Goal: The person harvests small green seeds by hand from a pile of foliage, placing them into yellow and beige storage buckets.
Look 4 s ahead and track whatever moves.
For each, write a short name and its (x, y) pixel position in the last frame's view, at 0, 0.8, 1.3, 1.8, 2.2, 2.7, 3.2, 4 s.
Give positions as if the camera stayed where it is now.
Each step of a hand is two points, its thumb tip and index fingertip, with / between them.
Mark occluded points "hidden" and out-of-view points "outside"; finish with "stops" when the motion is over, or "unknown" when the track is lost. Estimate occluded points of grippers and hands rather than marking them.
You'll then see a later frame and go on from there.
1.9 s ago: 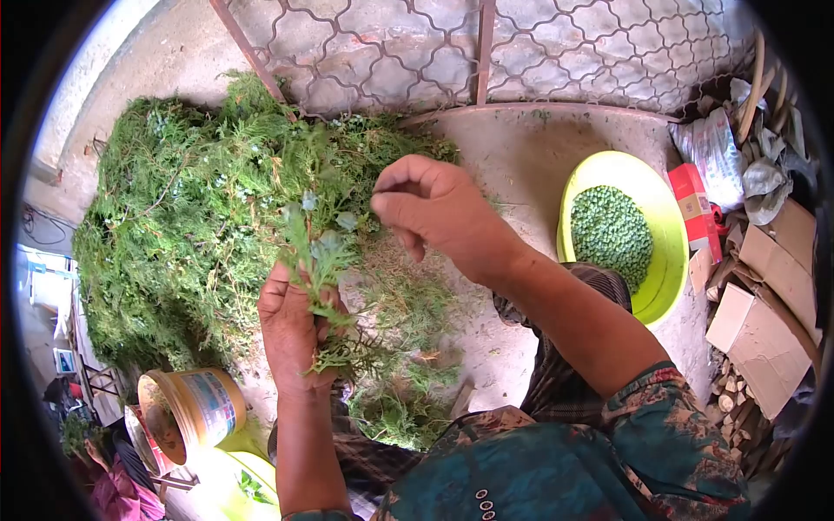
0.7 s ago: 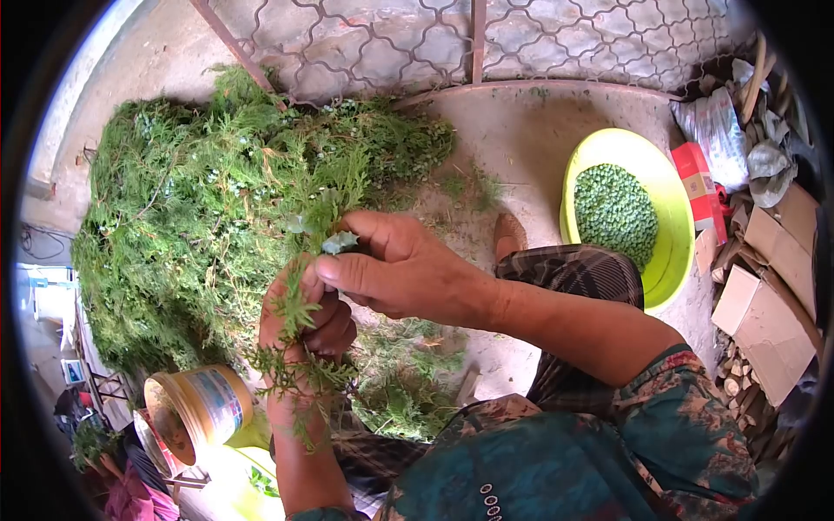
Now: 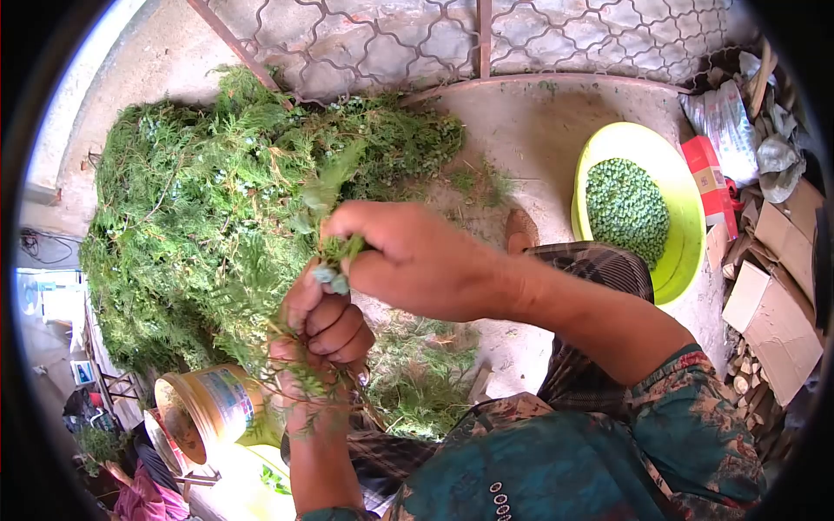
small cypress sprig with blue-green cones: (289, 280) (290, 288) (285, 293) (289, 289) (276, 293) (331, 292) (357, 307) (325, 301)
handful of green seeds: hidden hidden (397, 257) hidden hidden hidden hidden (511, 121)
left hand: (303, 276)/(330, 285) (290, 277)/(308, 283) (290, 276)/(309, 279) (297, 278)/(314, 289) (285, 274)/(306, 275) (309, 275)/(311, 254) (332, 275)/(338, 257) (297, 288)/(299, 274)
right hand: (354, 262)/(352, 252) (348, 249)/(363, 271) (373, 224)/(370, 253) (331, 276)/(346, 285) (348, 280)/(346, 282) (355, 231)/(365, 242) (338, 280)/(335, 230) (501, 93)/(475, 120)

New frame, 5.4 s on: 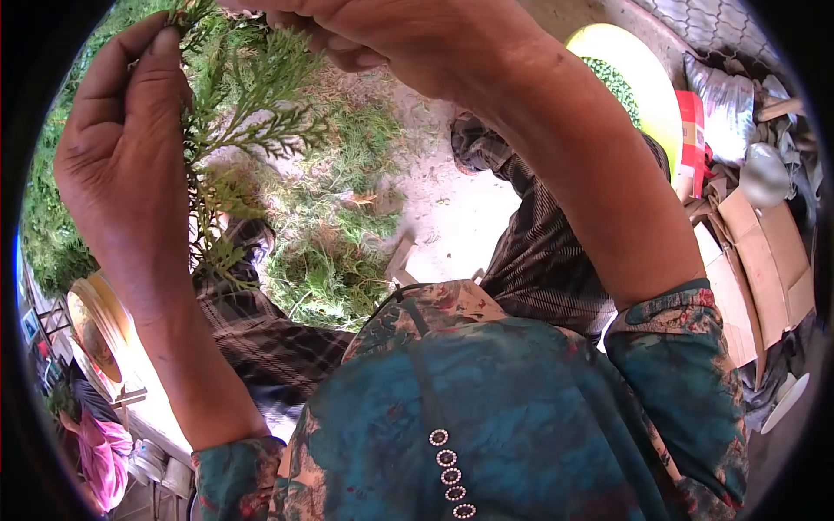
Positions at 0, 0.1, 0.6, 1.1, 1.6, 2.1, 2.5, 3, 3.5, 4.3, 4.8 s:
forked cypress branch with green cones: hidden hidden hidden hidden hidden hidden outside (407, 6) (368, 66) (422, 45) outside
left hand: (171, 51)/(166, 28) (166, 51)/(166, 25) (165, 45)/(170, 22) (258, 90)/(264, 84) (333, 183)/(327, 183) (343, 169)/(339, 172) (395, 7)/(398, 16) (387, 26)/(392, 30) (360, 112)/(359, 113) (418, 49)/(406, 46) outside
right hand: outside/(278, 11) outside outside/(334, 2) (691, 107)/(695, 102) (528, 92)/(521, 94) (443, 72)/(444, 75) (447, 73)/(445, 74) (449, 63)/(444, 68) (460, 25)/(468, 21) (425, 23)/(409, 32) outside

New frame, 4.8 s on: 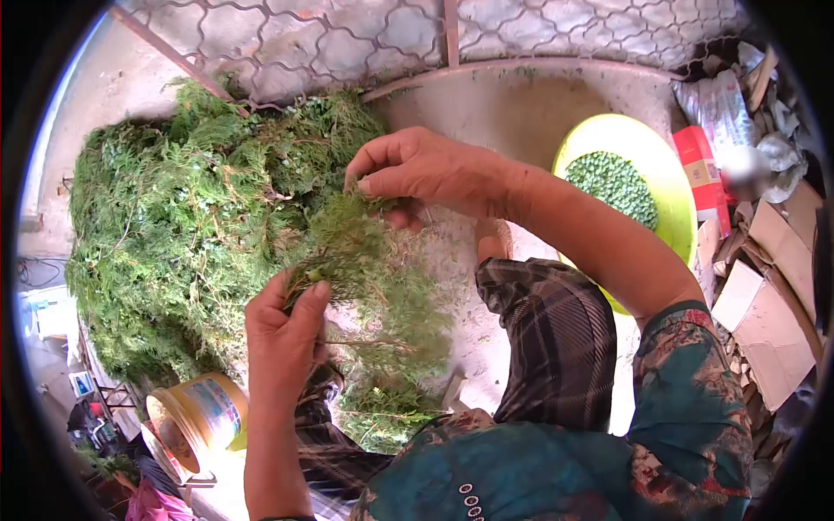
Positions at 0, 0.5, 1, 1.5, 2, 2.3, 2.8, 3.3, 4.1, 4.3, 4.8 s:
forked cypress branch with green cones: (349, 267) (290, 334) (253, 321) (285, 317) (258, 317) (265, 314) (241, 309) (256, 316) (250, 323) (255, 329) (222, 329)
left hand: (326, 283)/(329, 278) (240, 337)/(243, 334) (214, 317)/(253, 305) (265, 350)/(256, 307) (250, 340)/(232, 310) (270, 335)/(252, 306) (211, 346)/(204, 308) (242, 327)/(242, 302) (240, 332)/(248, 311) (252, 343)/(262, 319) (209, 356)/(223, 333)
right hand: (364, 186)/(356, 189) (422, 78)/(408, 72) (277, 300)/(275, 285) (344, 119)/(345, 125) (248, 286)/(256, 280) (268, 332)/(273, 307) (292, 168)/(286, 236) (264, 357)/(275, 296) (256, 335)/(242, 303) (245, 300)/(253, 283) (306, 181)/(296, 232)

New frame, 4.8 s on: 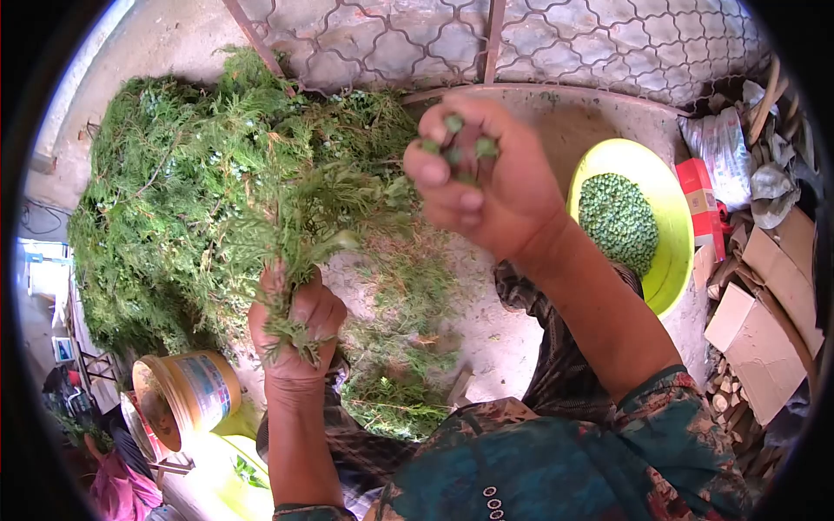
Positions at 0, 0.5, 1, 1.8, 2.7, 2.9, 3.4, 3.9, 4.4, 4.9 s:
forked cypress branch with green cones: (297, 241) (281, 231) (284, 237) (294, 244) (390, 252) (409, 236) (363, 208) (319, 219) (313, 226) (327, 262)
handful of green seeds: (461, 147) (383, 245) hidden hidden hidden hidden hidden hidden hidden hidden
left hand: (274, 268)/(296, 248) (271, 259)/(285, 252) (280, 263)/(300, 245) (291, 269)/(301, 261) (357, 276)/(354, 243) (371, 282)/(380, 246) (389, 285)/(362, 238) (319, 234)/(332, 236) (334, 249)/(340, 275) (315, 248)/(324, 259)
right hand: (459, 104)/(453, 132) (364, 182)/(356, 224) (344, 226)/(347, 209) (337, 234)/(329, 212) (557, 132)/(529, 165) (440, 188)/(422, 256) (399, 210)/(380, 206) (350, 263)/(351, 235) (343, 244)/(342, 226) (336, 233)/(344, 207)

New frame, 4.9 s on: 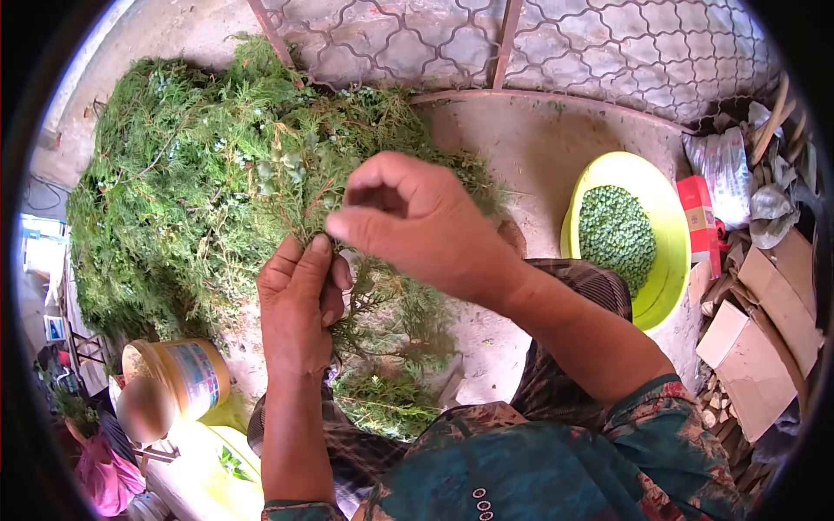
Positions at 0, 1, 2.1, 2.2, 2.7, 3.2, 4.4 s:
forked cypress branch with green cones: (332, 254) (322, 253) (312, 311) (310, 313) (276, 295) (295, 304) (254, 328)
left hand: (321, 239)/(330, 251) (326, 265)/(328, 253) (250, 266)/(244, 286) (246, 262)/(238, 291) (219, 258)/(216, 269) (222, 270)/(222, 290) (203, 294)/(221, 277)
right hand: (346, 224)/(355, 199) (359, 234)/(351, 236) (395, 185)/(397, 218) (390, 187)/(383, 221) (392, 194)/(406, 190) (466, 204)/(472, 216) (422, 289)/(421, 288)

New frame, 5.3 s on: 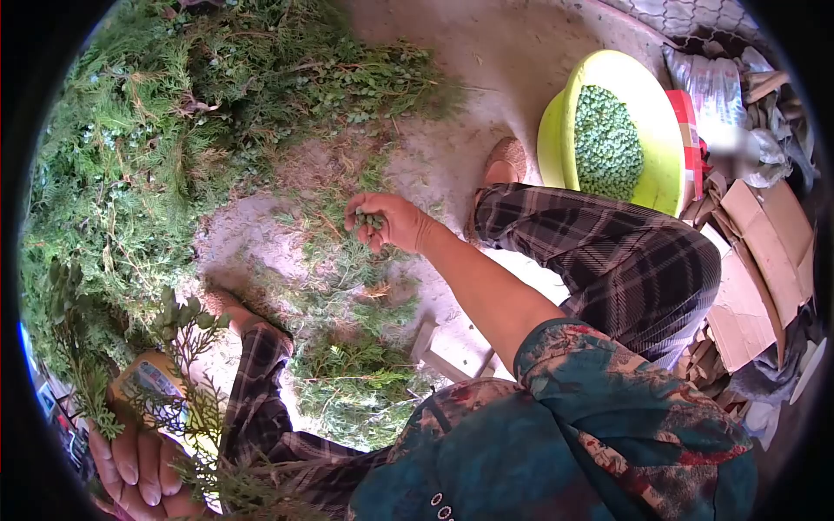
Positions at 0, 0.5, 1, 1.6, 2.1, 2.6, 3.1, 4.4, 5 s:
forked cypress branch with green cones: (150, 384) (172, 399) (275, 510) (214, 435) (229, 444) (301, 473) (303, 476) (356, 509) (358, 517)
left hand: (92, 417)/(103, 373) (89, 398)/(103, 420) (128, 520)/(127, 495) (180, 435)/(167, 392) (191, 482)/(283, 463) (198, 477)/(232, 434) (229, 450)/(266, 449) (281, 457)/(290, 455) (280, 481)/(298, 454)
right hand: (361, 204)/(352, 212) (636, 86)/(619, 77) outside/(400, 510) (324, 177)/(415, 118) unknown

